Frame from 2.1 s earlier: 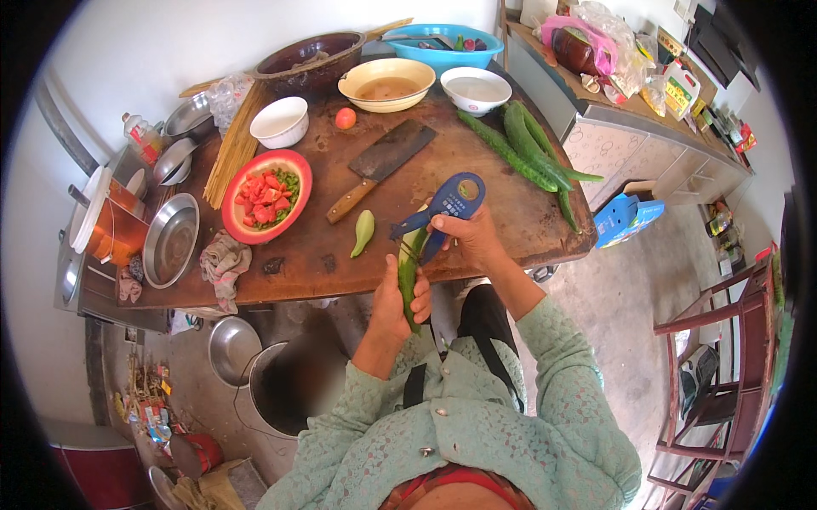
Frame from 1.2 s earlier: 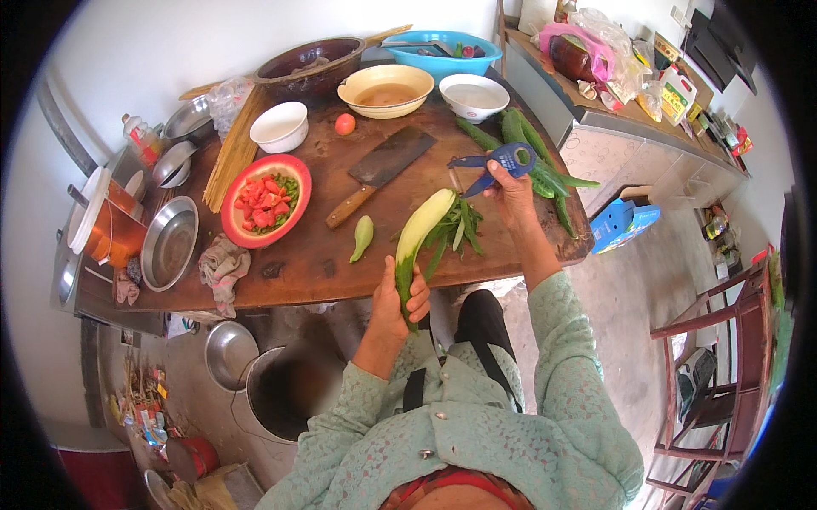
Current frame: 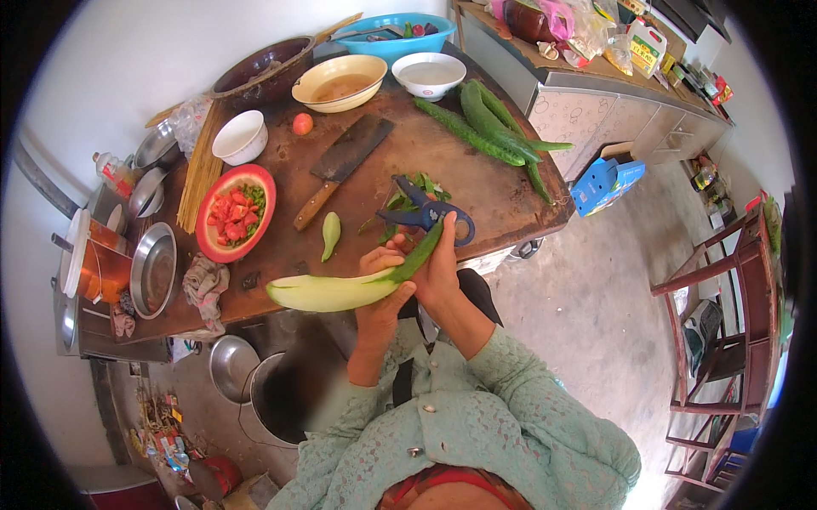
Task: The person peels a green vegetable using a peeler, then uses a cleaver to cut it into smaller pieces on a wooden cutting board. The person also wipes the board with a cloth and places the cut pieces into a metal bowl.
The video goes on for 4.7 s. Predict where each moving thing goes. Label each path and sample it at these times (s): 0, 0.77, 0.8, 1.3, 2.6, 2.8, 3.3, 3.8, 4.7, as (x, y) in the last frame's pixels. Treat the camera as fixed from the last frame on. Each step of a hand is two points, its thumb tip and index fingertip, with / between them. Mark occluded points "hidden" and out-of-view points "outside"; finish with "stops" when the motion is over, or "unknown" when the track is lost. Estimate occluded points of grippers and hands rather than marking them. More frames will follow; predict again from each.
long green gourd: (364, 289) (415, 277) (415, 278) (392, 276) (387, 264) (388, 265) (390, 270) (395, 271) (367, 267)
blue vegetable peeler: (431, 214) (483, 187) (483, 188) (479, 204) (444, 170) (438, 179) (428, 201) (471, 150) (464, 155)
left hand: (414, 284)/(398, 260) (387, 289)/(380, 265) (386, 288)/(385, 266) (378, 290)/(375, 269) (373, 290)/(366, 269) (371, 290)/(366, 270) (389, 299)/(377, 271) (392, 308)/(385, 282) (374, 292)/(383, 279)
right hand: (456, 215)/(428, 200) (502, 183)/(477, 169) (499, 184)/(476, 168) (477, 203)/(470, 189) (443, 163)/(447, 166) (435, 176)/(439, 174) (429, 193)/(432, 193) (467, 140)/(473, 145) (464, 144)/(468, 149)

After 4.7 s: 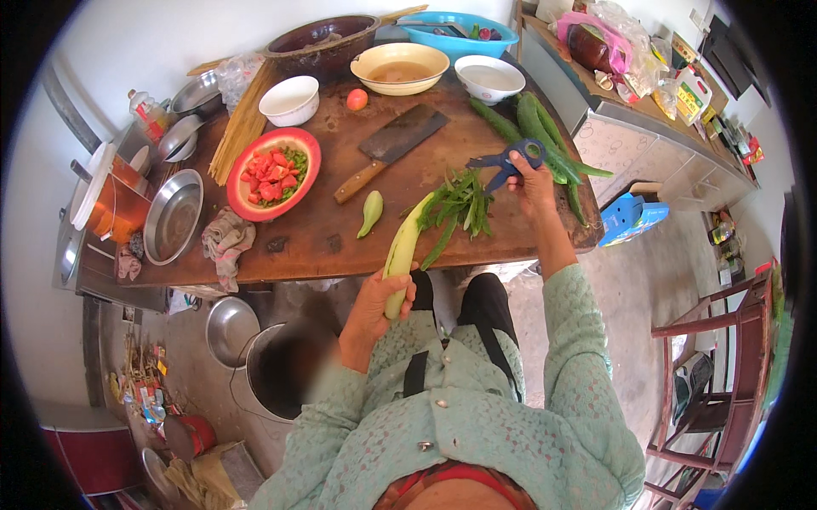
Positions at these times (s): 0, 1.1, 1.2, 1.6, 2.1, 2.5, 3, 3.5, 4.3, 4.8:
long green gourd: (402, 252) (407, 246) (408, 249) (408, 254) (400, 248) (406, 259) (427, 249) (420, 240) (415, 236) (417, 248)
blue vegetable peeler: (511, 162) (493, 162) (472, 178) (491, 171) (522, 164) (462, 189) (511, 170) (510, 166) (497, 162) (466, 188)
left hand: (406, 279)/(415, 267) (402, 259)/(424, 262) (402, 257)/(427, 263) (401, 268)/(425, 282) (390, 260)/(418, 273) (388, 257)/(423, 273) (412, 262)/(439, 270) (417, 260)/(426, 262) (408, 256)/(419, 254) (404, 252)/(431, 260)
right hand: (513, 151)/(514, 157) (497, 155)/(496, 158) (477, 170)/(477, 173) (493, 163)/(495, 166) (522, 157)/(522, 162) (463, 183)/(465, 184) (516, 163)/(518, 165) (513, 155)/(514, 160) (506, 154)/(505, 157) (472, 182)/(471, 182)

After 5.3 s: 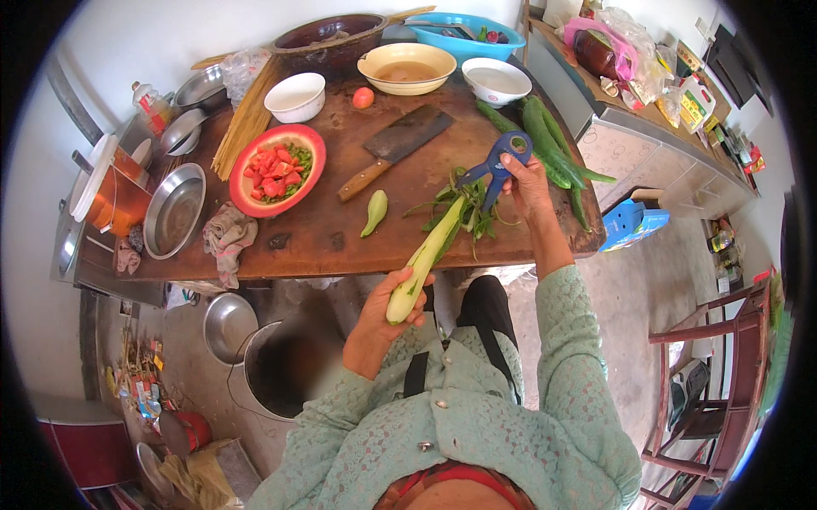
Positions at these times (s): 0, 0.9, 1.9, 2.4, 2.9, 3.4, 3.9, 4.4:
long green gourd: (428, 252) (380, 244) (352, 207) (345, 213) (345, 213) (357, 203) (346, 213) (345, 211)
blue vegetable peeler: (500, 161) (514, 168) (514, 185) (493, 199) (529, 198) (533, 204) (531, 195) (531, 188)
left hand: (405, 266)/(431, 278) (384, 269)/(380, 264) (345, 222)/(322, 201) (453, 221)/(450, 197) (414, 212)/(409, 193) (354, 228)/(334, 204) (347, 256)/(315, 232) (339, 261)/(317, 234)
right hand: (504, 155)/(505, 157) (523, 164)/(522, 166) (530, 182)/(521, 185) (511, 192)/(503, 197) (544, 196)/(534, 198) (545, 201)/(541, 203) (545, 202)/(542, 200) (540, 193)/(530, 203)

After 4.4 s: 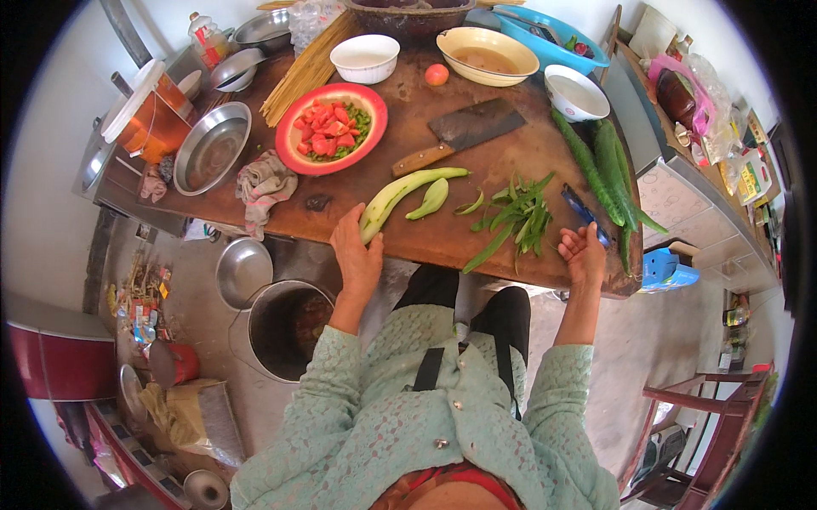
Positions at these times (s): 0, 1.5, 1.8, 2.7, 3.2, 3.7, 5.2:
cleaver with wooden handle: (467, 129) (467, 129) (467, 129) (469, 130) (464, 118) (505, 149) (571, 300)
crumpled pinkish-grey cloth: (266, 187) (267, 168) (266, 172) (262, 182) stops
left hand: (376, 237)/(360, 205) (274, 182)/(255, 158) (286, 194)/(257, 173) (433, 166)/(422, 152) (424, 144)/(414, 133) (445, 234)/(435, 205) (433, 207)/(433, 184)
right hand: (592, 222)/(580, 229) (591, 237)/(576, 245) (591, 238)/(576, 246) (587, 239)/(574, 248) (586, 239)/(574, 248) (581, 244)/(577, 237) (566, 332)/(565, 321)

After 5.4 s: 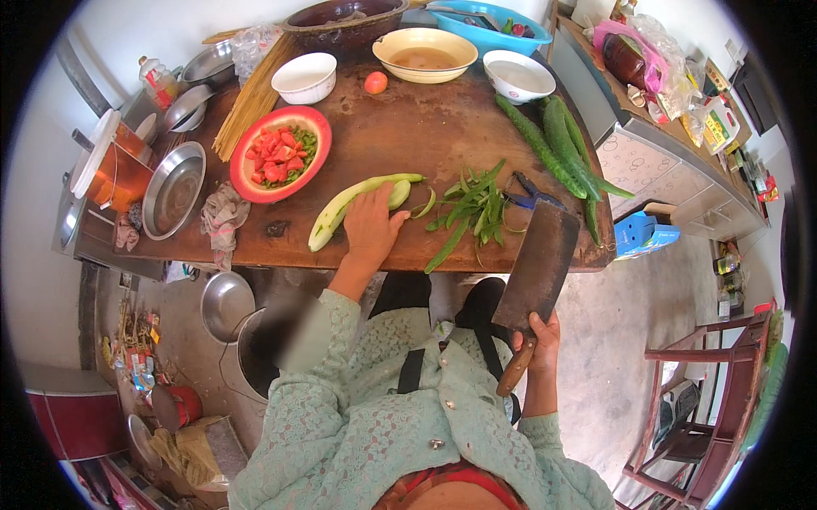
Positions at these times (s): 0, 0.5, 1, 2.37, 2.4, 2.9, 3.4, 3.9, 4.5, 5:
long green gourd: (349, 196) (349, 196) (349, 196) (349, 196) (349, 196) (349, 196) (349, 196) (349, 196) (353, 194) (361, 207)
small peeled gourd: (398, 194) (379, 212) (350, 224) (376, 242) (375, 242) (370, 240) (372, 244) (386, 244) (370, 213) (365, 220)
cleaver with wooden handle: (535, 275) (489, 273) (482, 277) (452, 260) (452, 260) (446, 248) (468, 239) (461, 246) (469, 264) (456, 213)
left hand: (402, 214)/(391, 189) (372, 203)/(390, 200) (351, 218)/(368, 200) (398, 254)/(388, 229) (398, 254)/(387, 229) (399, 249)/(377, 223) (400, 252)/(388, 229) (403, 257)/(393, 232) (389, 210)/(369, 180) (390, 222)/(379, 194)
right hand: (533, 313)/(532, 299) (498, 314)/(492, 301) (491, 320)/(486, 303) (482, 301)/(475, 243) (482, 301)/(474, 243) (476, 284)/(466, 227) (493, 289)/(495, 231) (488, 298)/(489, 239) (491, 300)/(488, 245) (477, 259)/(477, 193)

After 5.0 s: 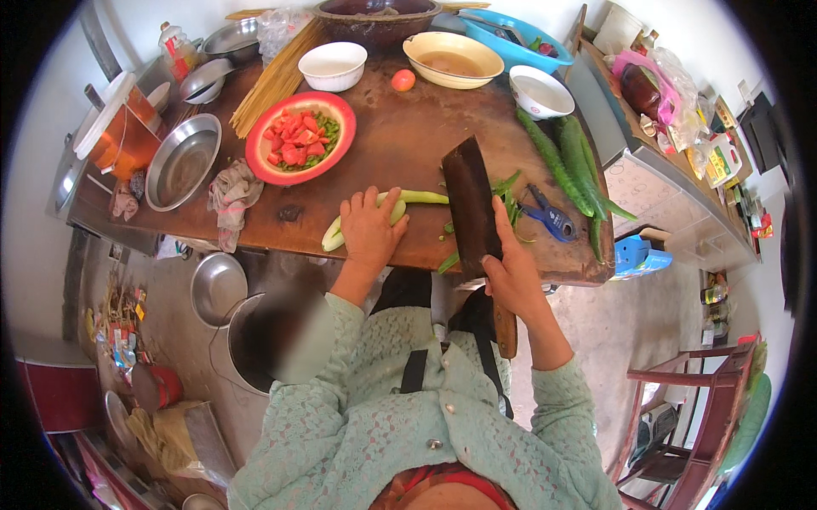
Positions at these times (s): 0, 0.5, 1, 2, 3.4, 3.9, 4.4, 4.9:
long green gourd: (380, 200) (374, 206) (371, 201) (365, 190) (353, 208) (352, 209) (351, 197) (403, 131)
small peeled gourd: (396, 212) (398, 211) (395, 205) (390, 194) (358, 240) (361, 240) (356, 225) (410, 147)
cleaver with wooden handle: (475, 217) (459, 216) (468, 193) (482, 185) (445, 214) (435, 213) (484, 209) (542, 247)
right hand: (492, 263)/(498, 200) (479, 248)/(478, 189) (487, 231)/(491, 168) (487, 214)/(512, 168) (458, 253)/(469, 196) (449, 247)/(455, 189) (488, 251)/(516, 201) (541, 294)/(574, 251)

